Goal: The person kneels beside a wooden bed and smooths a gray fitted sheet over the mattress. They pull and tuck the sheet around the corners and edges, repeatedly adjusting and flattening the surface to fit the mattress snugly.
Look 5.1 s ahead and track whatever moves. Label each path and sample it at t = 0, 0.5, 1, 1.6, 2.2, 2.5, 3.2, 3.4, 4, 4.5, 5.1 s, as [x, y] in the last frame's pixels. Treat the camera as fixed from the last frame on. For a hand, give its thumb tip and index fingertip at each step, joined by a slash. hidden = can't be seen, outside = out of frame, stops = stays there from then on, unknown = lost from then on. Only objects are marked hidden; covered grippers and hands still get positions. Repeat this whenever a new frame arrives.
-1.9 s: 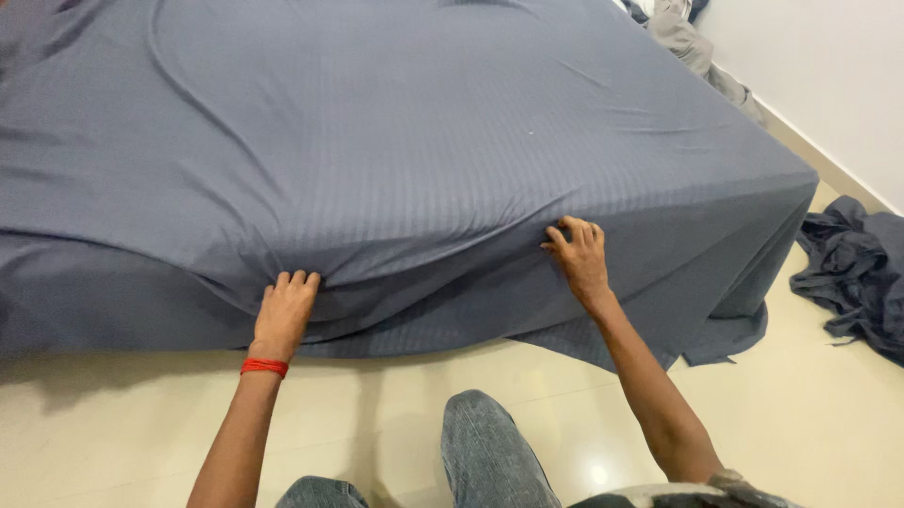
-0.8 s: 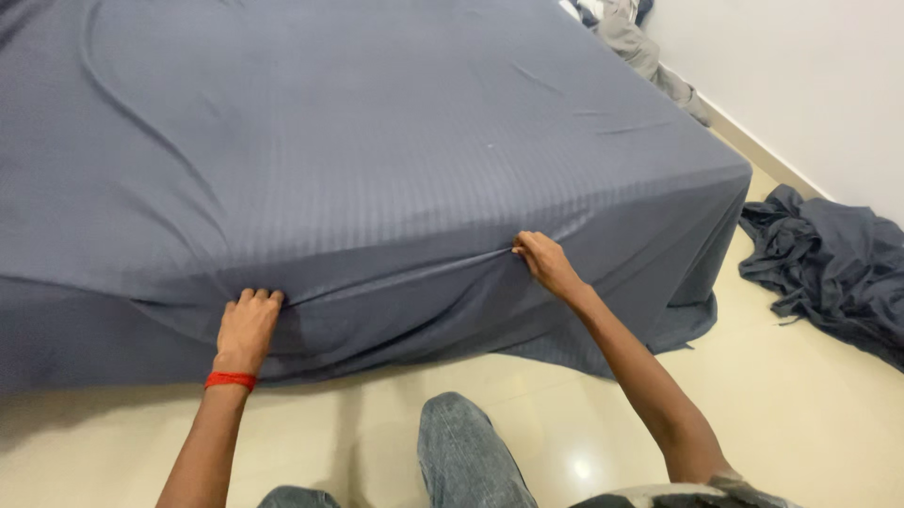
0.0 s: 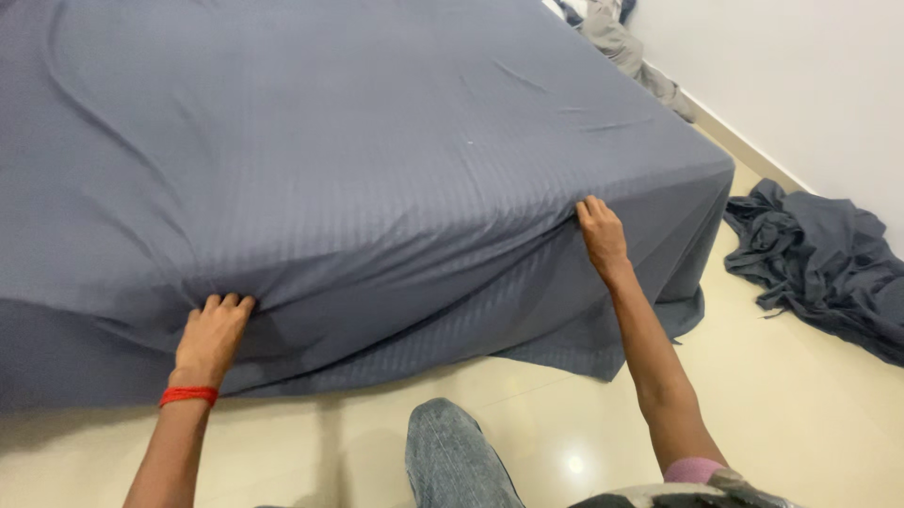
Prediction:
gray striped bed sheet: [336, 176] [343, 179] [351, 188] [335, 209] [300, 218] [266, 212] [220, 211] [217, 212] [176, 221] [194, 226] [202, 237]
left hand: [232, 326]/[247, 303] [226, 315]/[239, 305] [232, 341]/[253, 316] [189, 269]/[165, 243] [22, 325]/[15, 300] [4, 282]/[6, 263] outside outside outside outside outside
right hand: [588, 220]/[581, 205] [589, 226]/[582, 219] [576, 218]/[576, 210] [216, 254]/[206, 226] [111, 284]/[96, 261] [65, 261]/[59, 235] [56, 241]/[49, 225] [53, 241]/[46, 224] [53, 235]/[43, 223] [60, 234]/[52, 219] [46, 241]/[54, 232]

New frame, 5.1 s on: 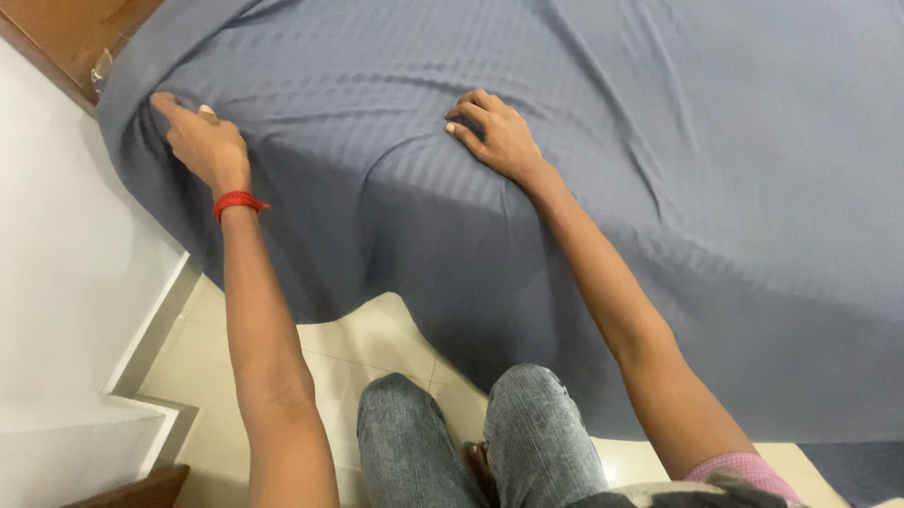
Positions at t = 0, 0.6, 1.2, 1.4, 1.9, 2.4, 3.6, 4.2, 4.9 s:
gray striped bed sheet: [565, 190] [541, 170] [545, 186] [542, 188] [555, 168] [565, 160] [554, 130] [521, 97] [493, 75]
left hand: [206, 116]/[174, 99] [148, 133]/[129, 132] [244, 187]/[224, 179] [209, 204]/[196, 204] [287, 115]/[283, 86] [204, 88]/[179, 62] [101, 118]/[82, 135] [141, 53]/[123, 73] [208, 140]/[83, 45]
right hand: [450, 130]/[450, 121] [458, 158]/[450, 135] [453, 156]/[455, 148] [460, 156]/[457, 141] [419, 136]/[404, 115] [421, 125]/[411, 101] [411, 113]/[400, 90] [266, 12]/outside outside

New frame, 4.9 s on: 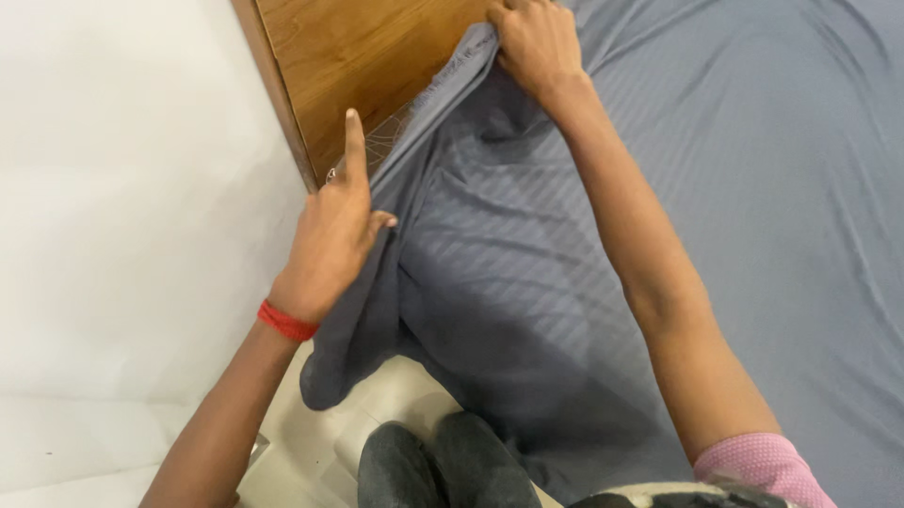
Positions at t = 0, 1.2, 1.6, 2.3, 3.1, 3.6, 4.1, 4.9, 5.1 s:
gray striped bed sheet: [657, 254] [629, 230] [624, 213] [622, 219] [616, 214] [625, 215] [622, 212] [618, 224] [630, 224]
left hand: [392, 212]/[348, 119] [304, 175]/[297, 159] [358, 173]/[303, 137] [303, 162]/[282, 126] [323, 149]/[325, 127] [455, 163]/[452, 149] [405, 118]/[408, 100] [491, 129]/[492, 109] [482, 102]/[470, 76]
right hand: [503, 39]/[496, 18] [397, 169]/[379, 131] [385, 126]/[383, 114] [397, 153]/[401, 137] [427, 115]/[422, 102] [480, 108]/[484, 104] [499, 115]/[500, 103] [620, 116]/[628, 89] [596, 136]/[620, 92]

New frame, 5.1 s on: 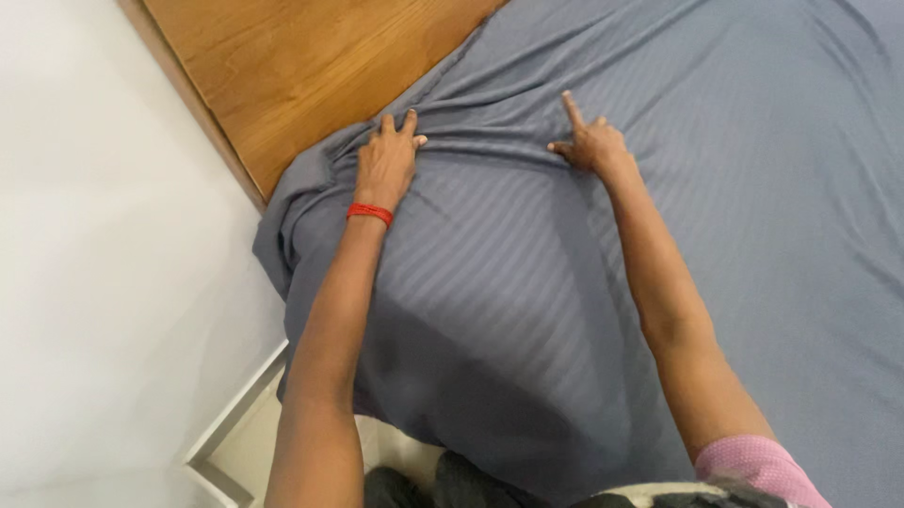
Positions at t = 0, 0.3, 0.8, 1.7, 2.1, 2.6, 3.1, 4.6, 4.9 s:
gray striped bed sheet: [600, 240] [608, 233] [589, 224] [623, 244] [661, 383] outside outside outside outside
left hand: [424, 140]/[408, 113] [408, 113]/[407, 113] [447, 118]/[433, 89] [486, 200]/[482, 169] [375, 269]/[346, 234] outside/[432, 481] outside/[431, 472] outside outside
right hand: [555, 149]/[573, 99] [551, 116]/[558, 106] [535, 94]/[542, 68] [488, 197]/[481, 156] [680, 365]/[675, 321] outside outside outside outside

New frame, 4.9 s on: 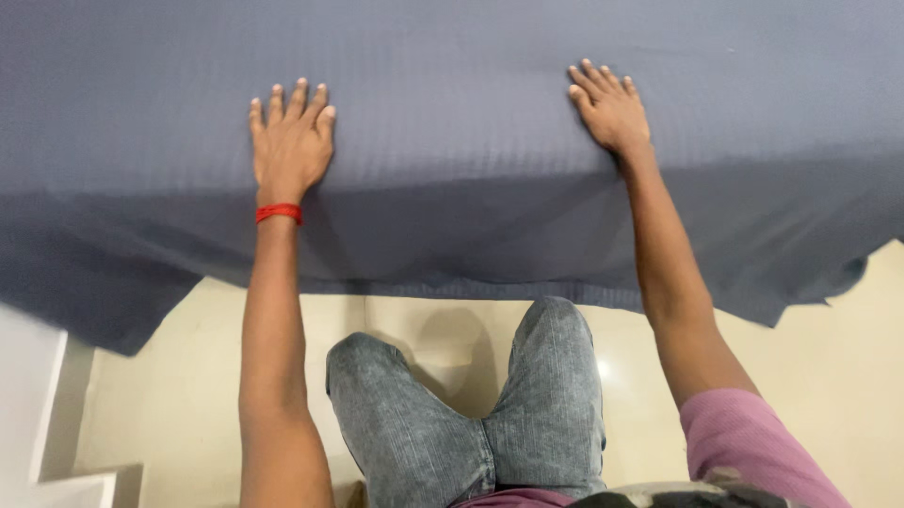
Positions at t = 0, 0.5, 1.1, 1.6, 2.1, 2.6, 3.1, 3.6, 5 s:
gray striped bed sheet: [452, 141] [437, 150] [455, 164] [506, 164] [411, 181] [375, 217] [368, 210] [382, 192] [358, 142]
left hand: [328, 112]/[319, 87] [310, 151]/[305, 128] [377, 103]/[344, 85] [399, 92]/[366, 69] [370, 113]/[355, 92] [213, 163]/[201, 131] [135, 304]/[95, 316] [206, 325]/[232, 337] [199, 338]/[206, 343]
right hand: [573, 92]/[574, 68] [572, 85]/[571, 66] [493, 98]/[495, 72] [508, 100]/[512, 72] [481, 93]/[478, 71] [307, 157]/[312, 104] [211, 226]/[159, 135] [188, 219]/[136, 135] [108, 201]/[62, 144]

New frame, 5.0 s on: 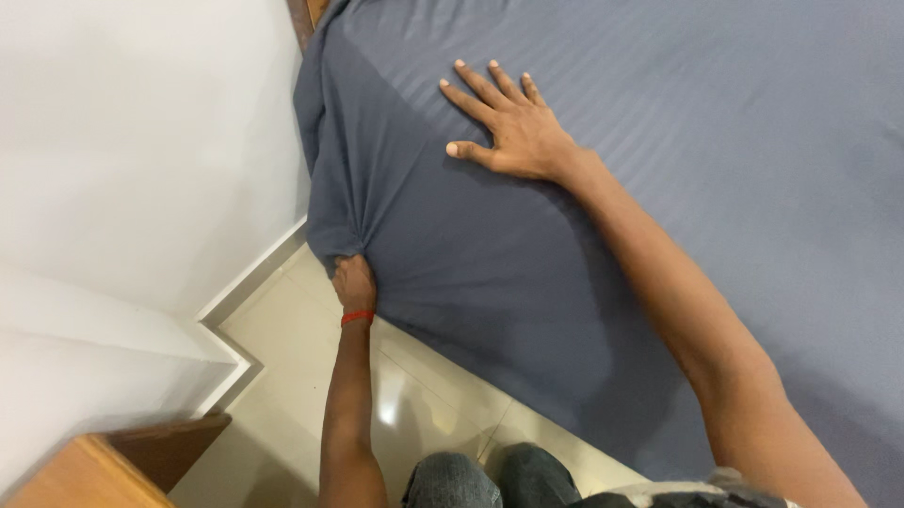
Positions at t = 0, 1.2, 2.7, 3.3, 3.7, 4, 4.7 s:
gray striped bed sheet: [636, 219] [663, 175] [746, 302] [762, 309] [729, 282] [736, 279] [696, 285]
left hand: [357, 262]/[358, 269] [390, 9]/[374, 3] [566, 159]/[546, 126] [683, 238]/[662, 187] [723, 354]/[745, 303] [477, 118]/[471, 82] [397, 88]/[390, 50]
right hand: [452, 155]/[447, 86] [456, 118]/[451, 69] [829, 457]/[855, 397] [829, 402]/[846, 357] [868, 405]/[890, 360] [903, 393]/outside [611, 244]/[644, 193]

